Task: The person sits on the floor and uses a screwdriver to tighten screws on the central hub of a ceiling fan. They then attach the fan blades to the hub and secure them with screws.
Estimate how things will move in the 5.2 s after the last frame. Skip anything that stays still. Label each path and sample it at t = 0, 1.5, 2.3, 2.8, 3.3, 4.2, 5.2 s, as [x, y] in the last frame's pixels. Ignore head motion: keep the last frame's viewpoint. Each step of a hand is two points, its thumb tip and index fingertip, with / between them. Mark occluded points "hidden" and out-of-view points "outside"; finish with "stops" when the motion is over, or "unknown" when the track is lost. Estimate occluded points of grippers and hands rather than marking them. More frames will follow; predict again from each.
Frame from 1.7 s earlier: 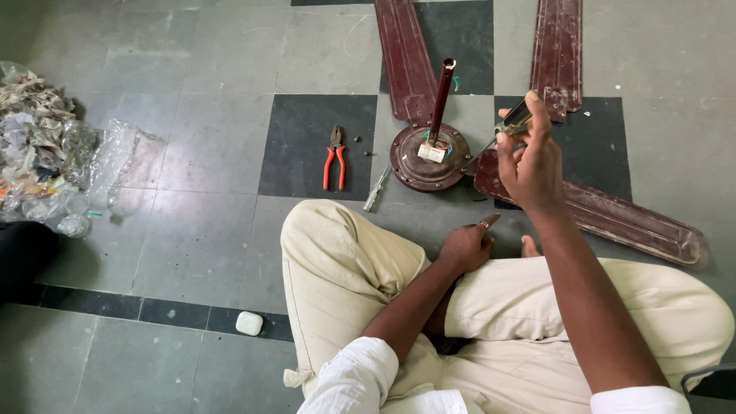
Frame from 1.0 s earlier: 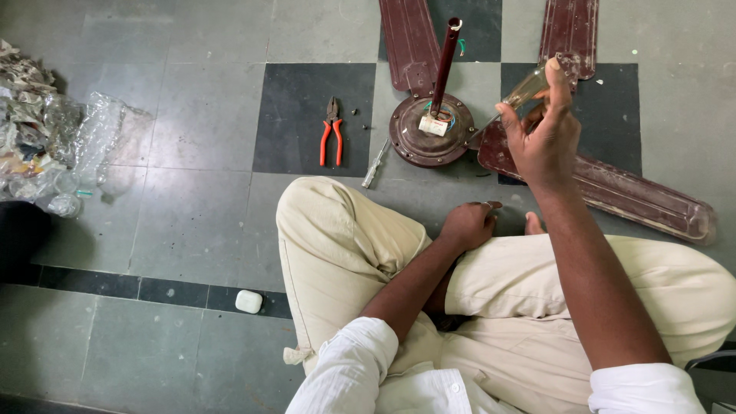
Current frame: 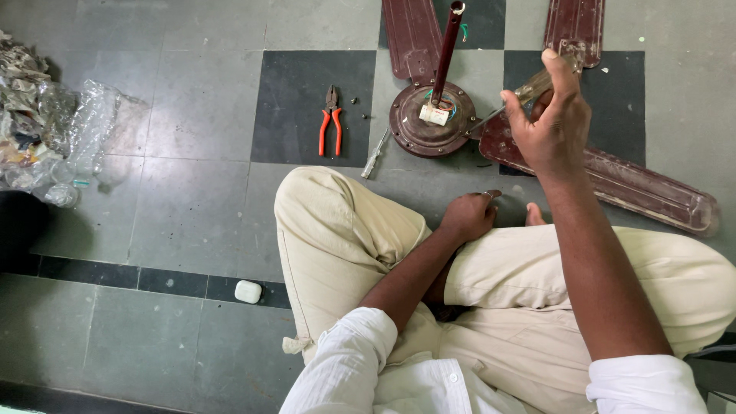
long screwdriver with clear handle: [512, 102] [513, 98] [513, 95] [513, 97] [522, 94] [545, 86] [482, 128]
left hand: [494, 210]/[499, 192] [498, 216]/[504, 208] [506, 226]/[510, 224] [497, 218]/[498, 215] [469, 219]/[466, 213] [462, 196]/[452, 188] [436, 222]/[431, 213]
right hand: [503, 97]/[554, 57] [509, 93]/[553, 56] [518, 89]/[565, 50] [505, 91]/[562, 49] [530, 93]/[572, 51] [559, 85]/[603, 53] [488, 122]/[512, 85]

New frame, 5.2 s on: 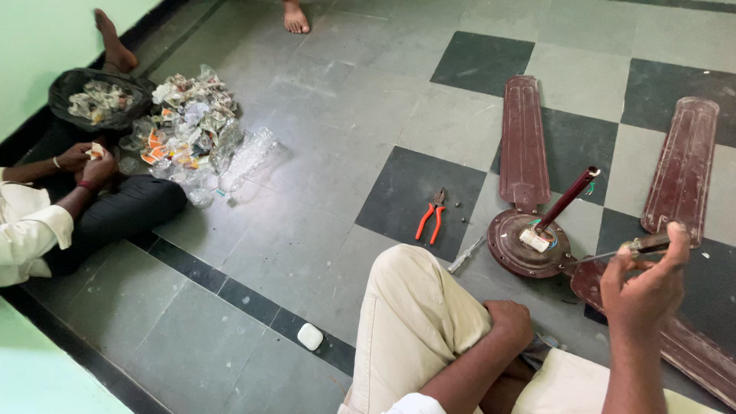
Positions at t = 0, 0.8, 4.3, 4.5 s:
long screwdriver with clear handle: [624, 250] [686, 233] [692, 188] [702, 188]
maroon ceiling fan hub with downrod and two blades: [529, 243] [529, 243] [562, 225] [562, 223]
left hand: [521, 324]/[516, 313] [537, 310]/[526, 303] [636, 147]/[619, 159] [639, 140]/[615, 157]
right hand: [630, 246]/[675, 221] [672, 231]/outside [690, 191]/outside [702, 191]/outside

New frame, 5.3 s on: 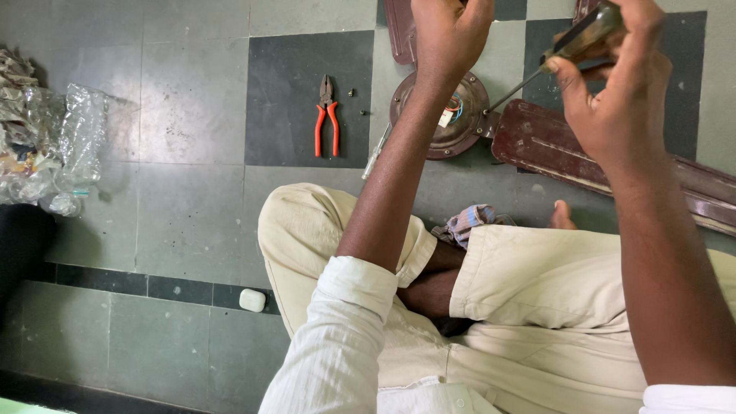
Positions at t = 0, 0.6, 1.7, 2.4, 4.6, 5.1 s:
long screwdriver with clear handle: [550, 62] [546, 39] hidden hidden [669, 142] [549, 186]
single maroon fan blade: [587, 9] [587, 9] [587, 9] outside outside outside
left hand: outside/[470, 18] outside/[472, 16] outside [409, 119]/[389, 114] [357, 111]/[353, 99] [507, 189]/[499, 183]
right hand: [552, 54]/[603, 6] [561, 37]/outside unknown

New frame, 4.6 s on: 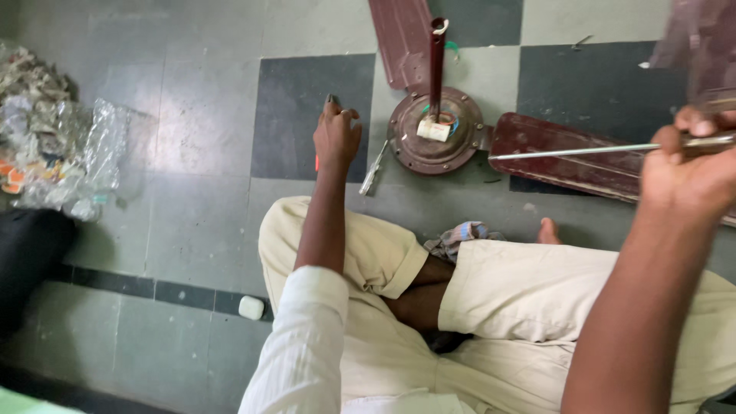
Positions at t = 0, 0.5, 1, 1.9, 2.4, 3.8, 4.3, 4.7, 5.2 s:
long screwdriver with clear handle: [633, 147] [523, 181] [269, 161] [278, 177] stops
single maroon fan blade: [704, 46] hidden [594, 191] [651, 170] outside [675, 146] [634, 123] [639, 124] [608, 136]
left hand: [359, 127]/[355, 117] [487, 187]/[480, 182] [262, 185]/[259, 193] [444, 55]/[433, 41] [437, 46]/[427, 84] [460, 131]/[454, 77] [432, 165]/[453, 103] [435, 163]/[441, 103] [448, 158]/[430, 118]
right hand: outside [644, 157]/[652, 166] [718, 219]/[703, 215] [715, 188]/[694, 192] [715, 186]/[703, 188] [730, 213]/[707, 167] [716, 215]/[687, 175] [720, 213]/[691, 173] [698, 207]/[670, 173]

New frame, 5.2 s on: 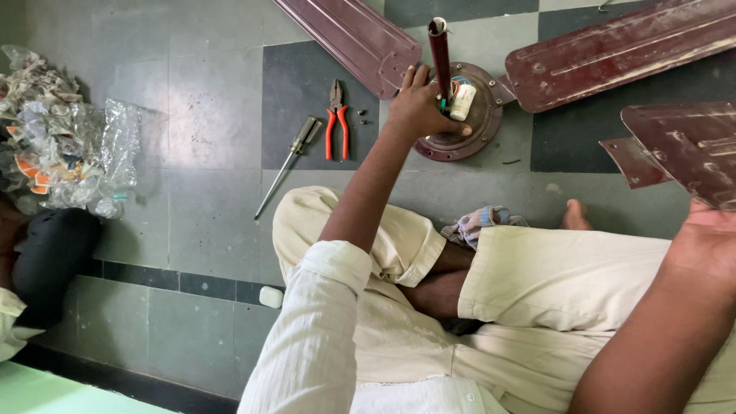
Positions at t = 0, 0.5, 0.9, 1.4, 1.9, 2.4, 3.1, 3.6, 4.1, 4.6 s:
single maroon fan blade: [692, 149] [684, 139] [678, 133] [669, 135] [671, 130] [682, 129] [693, 130] [693, 127] [690, 121] [686, 121]
small metal screw: [361, 113] [361, 113] [361, 113] [361, 113] hidden hidden [350, 97] hidden hidden hidden
small metal screw: [365, 122] [365, 122] [365, 122] [365, 122] hidden hidden [348, 98] hidden hidden hidden
left hand: [466, 135]/[445, 89] [475, 123]/[432, 64] [477, 119]/[432, 60] [473, 128]/[438, 67] [369, 115]/[350, 113] [354, 118]/[352, 115] [337, 99]/[339, 87] [388, 75]/[390, 65] [463, 55]/[432, 68] [451, 76]/[436, 27]

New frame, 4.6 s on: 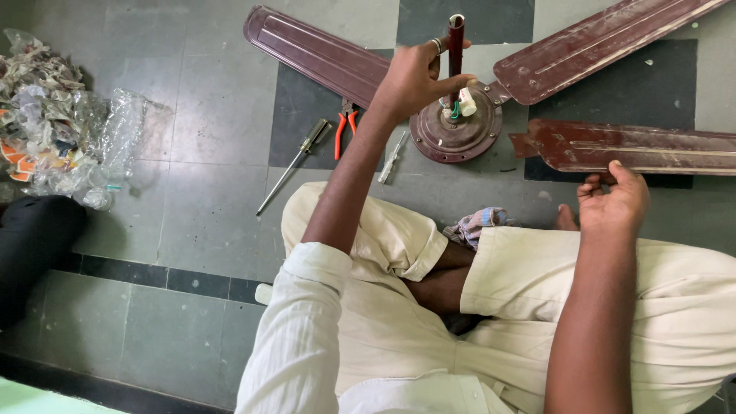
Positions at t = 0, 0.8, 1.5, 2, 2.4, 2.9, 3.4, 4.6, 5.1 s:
maroon ceiling fan hub with downrod and two blades: [455, 120] [458, 120] [464, 118] [463, 109] [460, 110] [461, 109] [459, 107] stops
single maroon fan blade: [642, 148] [648, 149] [656, 158] [646, 146] [649, 158] [648, 166] [646, 172] [638, 177] [633, 171]
left hand: [471, 83]/[460, 46] [408, 121]/[410, 85] [418, 141]/[398, 118] [422, 145]/[402, 133] [423, 145]/[403, 133] [422, 147]/[405, 135] [424, 148]/[407, 137] [426, 147]/[409, 138] [435, 125]/[433, 138]
right hand: [617, 162]/[621, 166] [612, 164]/[617, 171] [610, 171]/[613, 174] [575, 155]/[576, 161] [574, 167]/[568, 174] [569, 169]/[567, 175] [565, 168]/[563, 171] [562, 171]/[566, 176] [536, 160]/[531, 166]

